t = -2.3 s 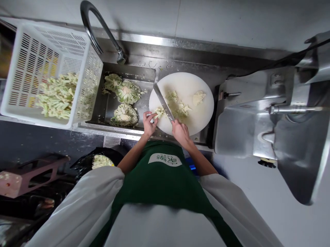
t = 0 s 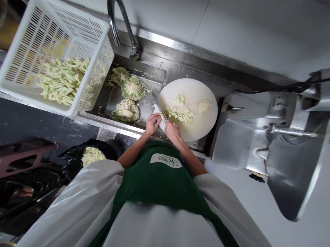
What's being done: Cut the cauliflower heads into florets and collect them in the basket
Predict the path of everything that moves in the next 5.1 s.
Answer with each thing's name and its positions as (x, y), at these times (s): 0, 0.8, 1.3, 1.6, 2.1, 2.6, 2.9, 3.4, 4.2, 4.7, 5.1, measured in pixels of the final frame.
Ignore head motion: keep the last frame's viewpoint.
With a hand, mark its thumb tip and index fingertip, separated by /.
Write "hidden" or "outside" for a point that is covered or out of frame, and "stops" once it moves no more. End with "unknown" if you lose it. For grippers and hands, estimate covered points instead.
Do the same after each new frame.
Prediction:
steel cleaver with black handle: (160, 110) (207, 129) (171, 120) (181, 121) (186, 125) (187, 124) (187, 124) (187, 123) (191, 125) (177, 130) (185, 123)
cauliflower floret with green stalk: (180, 100) (180, 100) (180, 100) (180, 100) (182, 100) (176, 104) (176, 108) (178, 111) (178, 111) hidden hidden
pale cauliflower chunk: (204, 106) (204, 106) (204, 106) (204, 106) (204, 106) (204, 106) (204, 106) (204, 106) (204, 106) (205, 105) (187, 89)
handful of cut florets: (175, 115) (179, 115) (78, 76) (67, 72) hidden hidden hidden hidden hidden hidden hidden
left hand: (161, 119)/(161, 118) (179, 120)/(175, 116) (102, 69)/(92, 68) (85, 72)/(73, 71) (183, 99)/(186, 94) (173, 108)/(172, 105) (171, 115)/(173, 113) (175, 111)/(173, 109) (178, 108)/(178, 108) (204, 106)/(209, 100) (190, 87)/(186, 88)
right hand: (167, 123)/(167, 124) (201, 144)/(199, 144) (178, 134)/(177, 137) (185, 136)/(184, 138) (188, 140)/(187, 142) (188, 139)/(187, 141) (188, 138)/(187, 141) (189, 139)/(187, 140) (193, 142)/(192, 144) (184, 146)/(182, 147) (188, 138)/(186, 140)

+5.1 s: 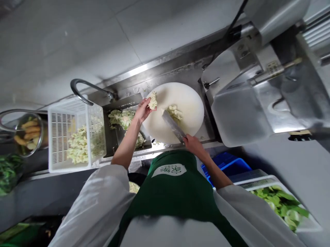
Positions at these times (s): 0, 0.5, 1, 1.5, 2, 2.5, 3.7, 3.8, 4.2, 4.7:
steel cleaver with black handle: (174, 126) (173, 125) (167, 123) (167, 121) (152, 117) (152, 117) (149, 123) (150, 123) (157, 115) (167, 109)
pale cauliflower chunk: (153, 102) (161, 128) (162, 126) (159, 129) (156, 130) (154, 130) (156, 136) (156, 136) (155, 135) hidden
bunch of chopped cauliflower pieces: (174, 113) (174, 113) (174, 113) (174, 113) (174, 113) (174, 113) (174, 113) (174, 113) (174, 113) (163, 123)
left hand: (151, 100)/(153, 101) (161, 132)/(161, 127) (165, 129)/(163, 122) (156, 129)/(156, 128) (157, 133)/(157, 132) (153, 133)/(154, 133) (157, 138)/(159, 139) (157, 138)/(159, 139) (155, 136)/(152, 132) (158, 123)/(160, 122)
right hand: (184, 139)/(185, 141) (184, 139)/(186, 139) (176, 136)/(178, 136) (176, 133)/(178, 134) (164, 133)/(167, 133) (162, 130)/(165, 131) (160, 138)/(163, 137) (160, 138)/(163, 137) (164, 132)/(165, 133) (171, 123)/(175, 127)

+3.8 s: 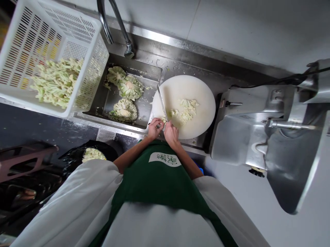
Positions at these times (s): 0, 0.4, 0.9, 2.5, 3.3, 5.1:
steel cleaver with black handle: (163, 104) (177, 101) (192, 102) (196, 114) (203, 125) (99, 146)
bunch of chopped cauliflower pieces: (188, 109) (188, 109) (174, 112) (182, 110) (182, 106) hidden
left hand: (164, 123)/(163, 124) (163, 120)/(160, 114) (171, 109)/(172, 109) unknown
right hand: (167, 124)/(168, 124) (175, 121)/(173, 122) (189, 117)/(188, 122) (195, 129)/(195, 132) (201, 137)/(201, 141) (109, 156)/(116, 156)

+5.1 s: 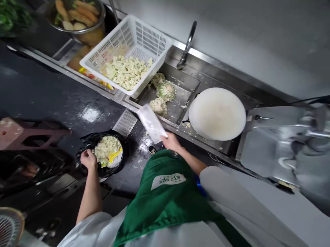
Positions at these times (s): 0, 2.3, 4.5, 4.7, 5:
steel cleaver with black handle: (153, 125) (229, 120) (230, 120) (231, 120) (233, 120)
large cauliflower head: (158, 106) hidden hidden (174, 84) (193, 91)
right hand: (160, 135)/(163, 138) (222, 126)/(223, 133) (225, 125)/(223, 131) (225, 125)/(223, 131) (229, 125)/(226, 130)

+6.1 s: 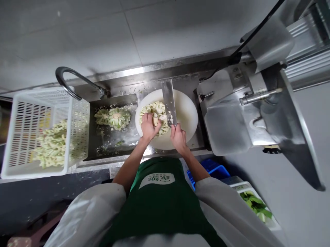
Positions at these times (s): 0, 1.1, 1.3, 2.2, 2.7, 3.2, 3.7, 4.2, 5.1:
steel cleaver with black handle: (170, 105) (187, 100) (171, 105) (180, 103) (178, 100) (150, 95) (161, 102) (159, 98) (173, 100)
large cauliflower head: (155, 118) (157, 121) (156, 122) (157, 121) (154, 126) (150, 127) (151, 125) (150, 127) (155, 127)
left hand: (161, 121)/(155, 115) (155, 121)/(150, 115) (155, 121)/(149, 116) (155, 122)/(150, 114) (153, 127)/(152, 120) (158, 126)/(156, 123) (162, 129)/(161, 127) (155, 122)/(154, 120) (161, 125)/(154, 119)
right hand: (172, 125)/(172, 127) (179, 124)/(180, 126) (170, 127)/(172, 129) (177, 123)/(177, 125) (175, 123)/(176, 125) (162, 115)/(163, 116) (168, 120)/(169, 120) (162, 117)/(164, 117) (174, 116)/(175, 118)

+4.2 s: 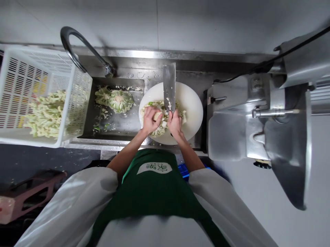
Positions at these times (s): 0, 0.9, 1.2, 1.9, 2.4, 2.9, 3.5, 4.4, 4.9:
steel cleaver with black handle: (170, 90) (184, 95) (181, 93) (182, 100) (181, 97) (170, 101) (167, 100) (177, 99) (157, 105)
large cauliflower head: (155, 118) (160, 119) (160, 122) (157, 122) (157, 117) (154, 118) (153, 121) (145, 122) (140, 123)
left hand: (162, 114)/(160, 112) (166, 118)/(160, 111) (162, 122)/(155, 112) (157, 124)/(156, 112) (160, 117)/(157, 108) (160, 115)/(158, 108) (158, 118)/(157, 110) (147, 124)/(135, 112) (140, 141)/(142, 130)
right hand: (169, 111)/(170, 111) (181, 112)/(180, 114) (178, 116)/(178, 117) (176, 118)/(176, 117) (178, 119)/(177, 121) (168, 119)/(168, 120) (167, 115)/(168, 116) (175, 116)/(172, 118) (160, 122)/(160, 123)

